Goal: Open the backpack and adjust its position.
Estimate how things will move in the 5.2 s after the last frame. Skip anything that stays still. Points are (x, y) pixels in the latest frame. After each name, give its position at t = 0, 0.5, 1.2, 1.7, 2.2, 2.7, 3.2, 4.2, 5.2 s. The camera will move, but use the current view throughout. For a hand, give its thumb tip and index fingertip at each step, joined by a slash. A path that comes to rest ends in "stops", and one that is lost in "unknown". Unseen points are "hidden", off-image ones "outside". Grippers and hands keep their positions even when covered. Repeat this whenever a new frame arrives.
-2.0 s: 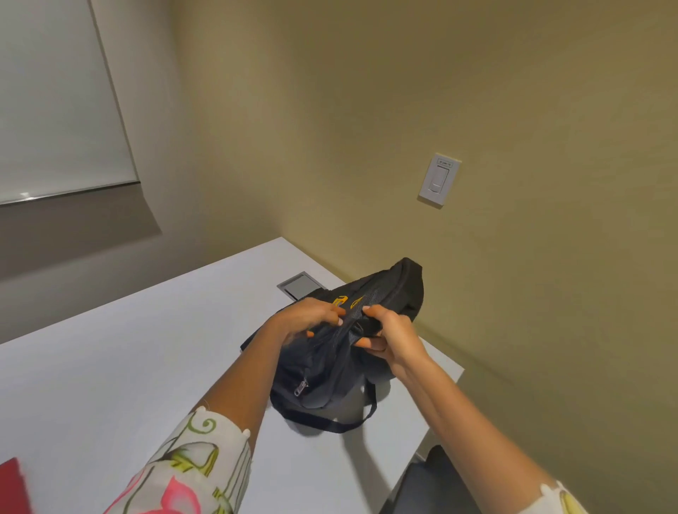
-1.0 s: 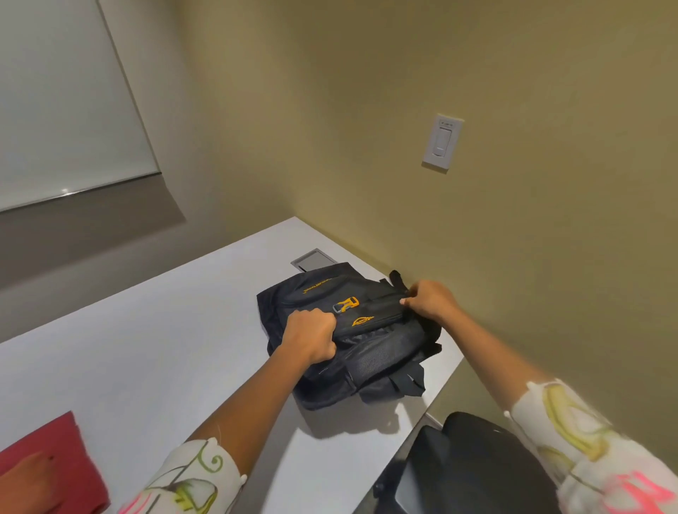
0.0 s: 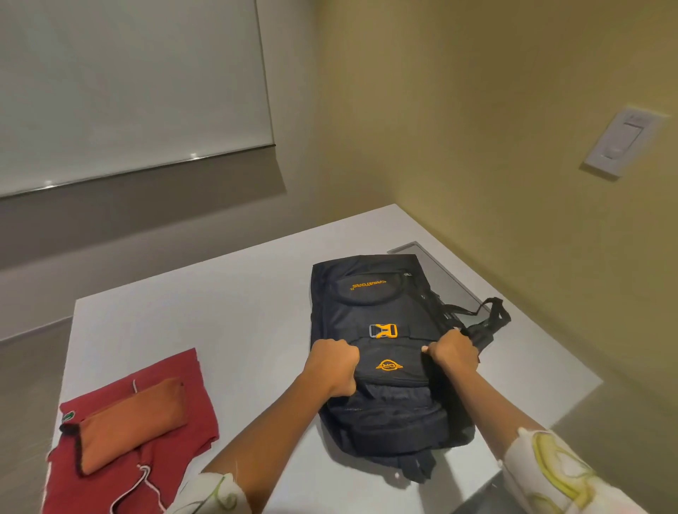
black backpack with orange buckle: (386, 355) (325, 334) (316, 314) (327, 306) (328, 309) (330, 309) (329, 311) (323, 314) (323, 318)
left hand: (345, 375)/(339, 371) (290, 364)/(284, 361) (314, 336)/(307, 330) (385, 293)/(364, 294) (380, 299)/(359, 298) (382, 299)/(358, 301) (384, 313)/(364, 314) (378, 317)/(367, 324) (395, 339)/(369, 344)
right hand: (427, 347)/(446, 345) (368, 326)/(388, 323) (358, 290)/(363, 295) (385, 287)/(385, 284) (392, 292)/(392, 289) (403, 296)/(402, 294) (404, 308)/(402, 307) (391, 333)/(390, 333) (379, 322)/(388, 333)

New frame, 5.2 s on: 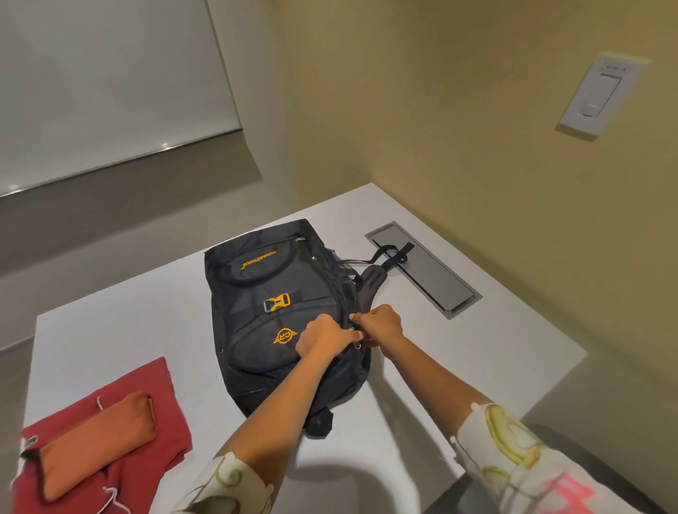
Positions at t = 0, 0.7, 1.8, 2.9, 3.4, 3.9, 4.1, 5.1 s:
left hand: (364, 333)/(337, 340) (360, 334)/(334, 338) (280, 377)/(272, 387) (256, 385)/(246, 398) (222, 396)/(216, 408) (219, 402)/(216, 413) (219, 402)/(216, 414) (195, 371)/(194, 378)
right hand: (347, 316)/(358, 326) (350, 323)/(358, 325) (358, 321)/(364, 324) (277, 377)/(275, 372) (281, 373)/(279, 370) (242, 397)/(247, 380) (237, 394)/(241, 384) (241, 369)/(244, 367)

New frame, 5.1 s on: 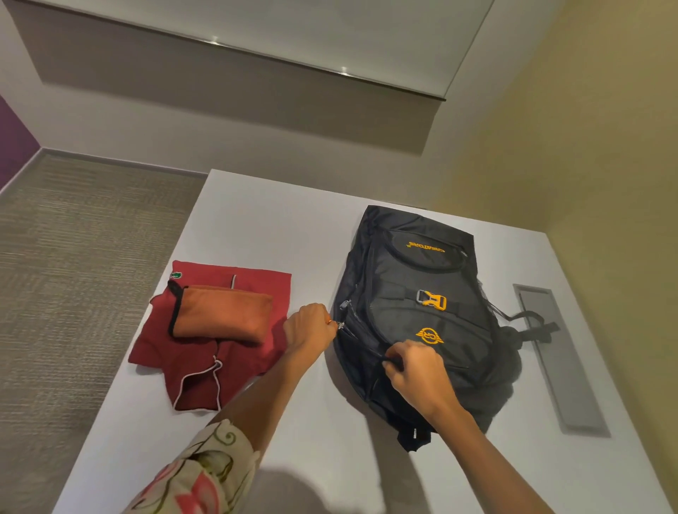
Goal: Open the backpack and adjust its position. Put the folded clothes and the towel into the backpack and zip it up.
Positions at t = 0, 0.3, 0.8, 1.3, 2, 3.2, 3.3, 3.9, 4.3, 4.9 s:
folded red garment with white trim: (214, 331) (214, 331) (214, 331) (214, 331) (221, 334) (228, 343) (226, 343) (233, 332) (266, 334) (419, 324)
folded orange towel with black edge: (220, 314) (220, 314) (220, 314) (220, 314) (223, 313) (232, 318) (231, 317) (240, 305) (288, 293) (453, 264)
left hand: (331, 318)/(325, 323) (332, 301)/(324, 302) (331, 286)/(324, 289) (266, 297)/(268, 299) (179, 306)/(176, 304) (200, 314)/(185, 313) (199, 314)/(189, 314) (214, 298)/(195, 300) (266, 312)/(245, 290) (437, 337)/(448, 293)
right hand: (387, 357)/(387, 355) (391, 359)/(393, 355) (388, 376)/(390, 374) (372, 393)/(376, 382) (242, 317)/(251, 318) (244, 316)/(259, 317) (246, 315)/(261, 315) (244, 318)/(252, 297) (256, 287)/(284, 298) (419, 259)/(427, 281)

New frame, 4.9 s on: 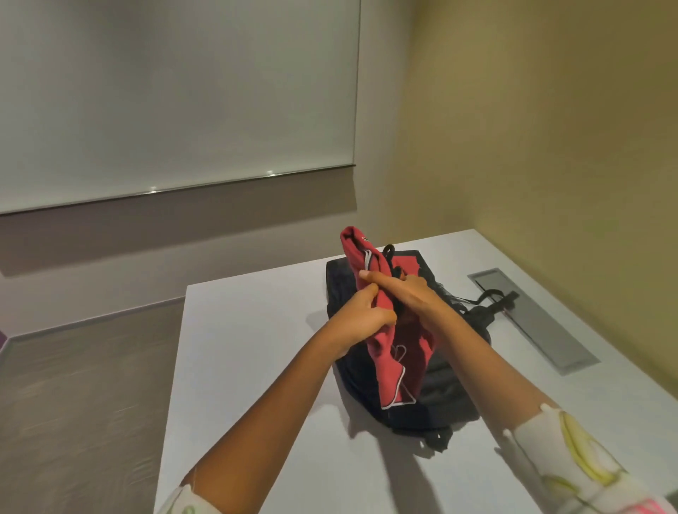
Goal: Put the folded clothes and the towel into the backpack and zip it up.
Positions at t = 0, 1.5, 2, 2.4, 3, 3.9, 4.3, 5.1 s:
black backpack with orange buckle: (424, 366) (394, 339) (393, 342) (391, 336) (390, 331) (402, 320) stops
folded red garment with white trim: (392, 323) (587, 395) (542, 386) (494, 386) (489, 378) (407, 328) (400, 338) (394, 341)
folded orange towel with black edge: (394, 270) (603, 343) (553, 339) (491, 350) (473, 335) (418, 317) (401, 311) (404, 310)
left hand: (398, 318)/(395, 288) (455, 378)/(448, 375) (446, 314)/(441, 321) (440, 260)/(437, 265) (434, 234)/(434, 238) (429, 210)/(429, 211) (422, 206)/(422, 208) (423, 209)/(423, 211)
right hand: (364, 272)/(382, 290) (562, 354)/(569, 366) (515, 357)/(526, 358) (465, 376)/(477, 353) (453, 357)/(464, 344) (384, 303)/(403, 301) (395, 309)/(423, 306) (394, 306)/(398, 301)

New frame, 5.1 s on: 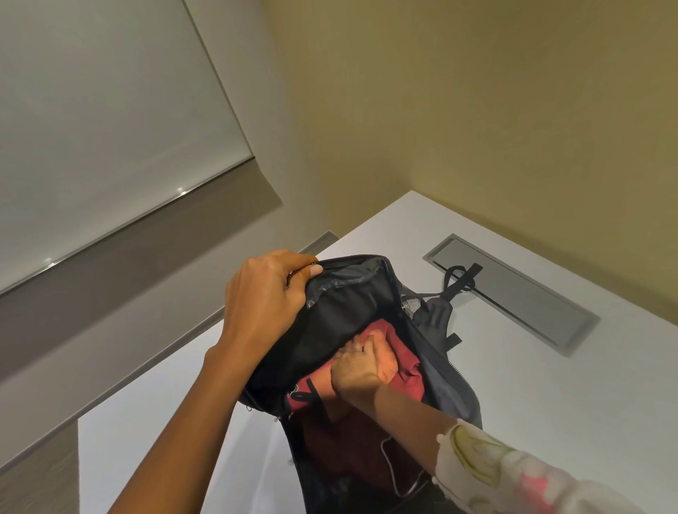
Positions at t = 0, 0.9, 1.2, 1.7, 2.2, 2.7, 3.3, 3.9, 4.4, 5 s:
black backpack with orange buckle: (358, 379) (343, 353) (344, 349) (341, 347) (349, 362) (351, 373) (364, 399) (370, 409) stops
folded red garment with white trim: (358, 413) (352, 410) (356, 406) (344, 399) (347, 394) (348, 400) (354, 409) (364, 402) (366, 402) (388, 464)
folded orange towel with black edge: (355, 373) (344, 368) (343, 369) (338, 358) (334, 363) (335, 360) (350, 374) stops
left hand: (313, 260)/(316, 259) (283, 216)/(288, 217) (285, 218)/(290, 218) (303, 236)/(310, 238) (295, 226)/(298, 223) (303, 238)/(307, 236) (323, 263)/(324, 259) (336, 285)/(337, 278) (337, 281)/(339, 276) (346, 291)/(348, 284)
right hand: (343, 361)/(348, 346) (339, 345)/(335, 342) (339, 339)/(337, 341) (325, 349)/(327, 363) (313, 381)/(326, 350) (320, 387)/(330, 350) (363, 425)/(380, 357) (336, 467)/(336, 468) (311, 449)/(312, 453) (342, 449)/(351, 428)

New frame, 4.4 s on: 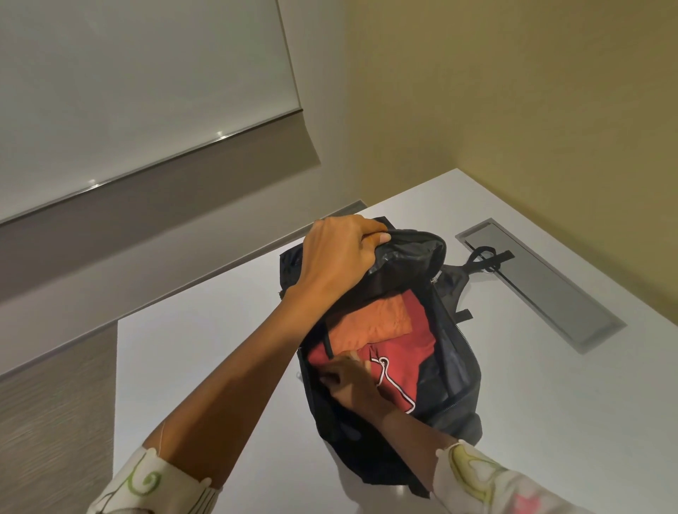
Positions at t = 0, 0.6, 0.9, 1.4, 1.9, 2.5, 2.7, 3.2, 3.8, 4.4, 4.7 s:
black backpack with orange buckle: (383, 350) (381, 354) (381, 358) (373, 344) (373, 348) (378, 338) (378, 338) (378, 338) (374, 329) (372, 337) (372, 343)
folded red garment with white trim: (377, 355) (388, 411) (388, 411) (388, 411) (388, 411) (388, 411) (388, 411) (388, 411) (388, 411) hidden hidden
left hand: (384, 228)/(384, 225) (390, 239)/(392, 234) (400, 258)/(402, 253) (435, 355)/(435, 341) (436, 427)/(449, 403) (314, 422)/(321, 405) (298, 408)/(291, 390) (296, 373)/(289, 353) (293, 365)/(290, 357) (286, 410)/(281, 402) (287, 418)/(288, 409)
right hand: (323, 381)/(322, 386) (351, 386)/(360, 373) (355, 398)/(369, 361) (433, 388)/(444, 347) (409, 354)/(400, 309) (394, 381)/(385, 348) (379, 369)/(373, 342) (326, 328)/(327, 298) (338, 339)/(322, 302) (343, 352)/(326, 312) (344, 355)/(327, 315)

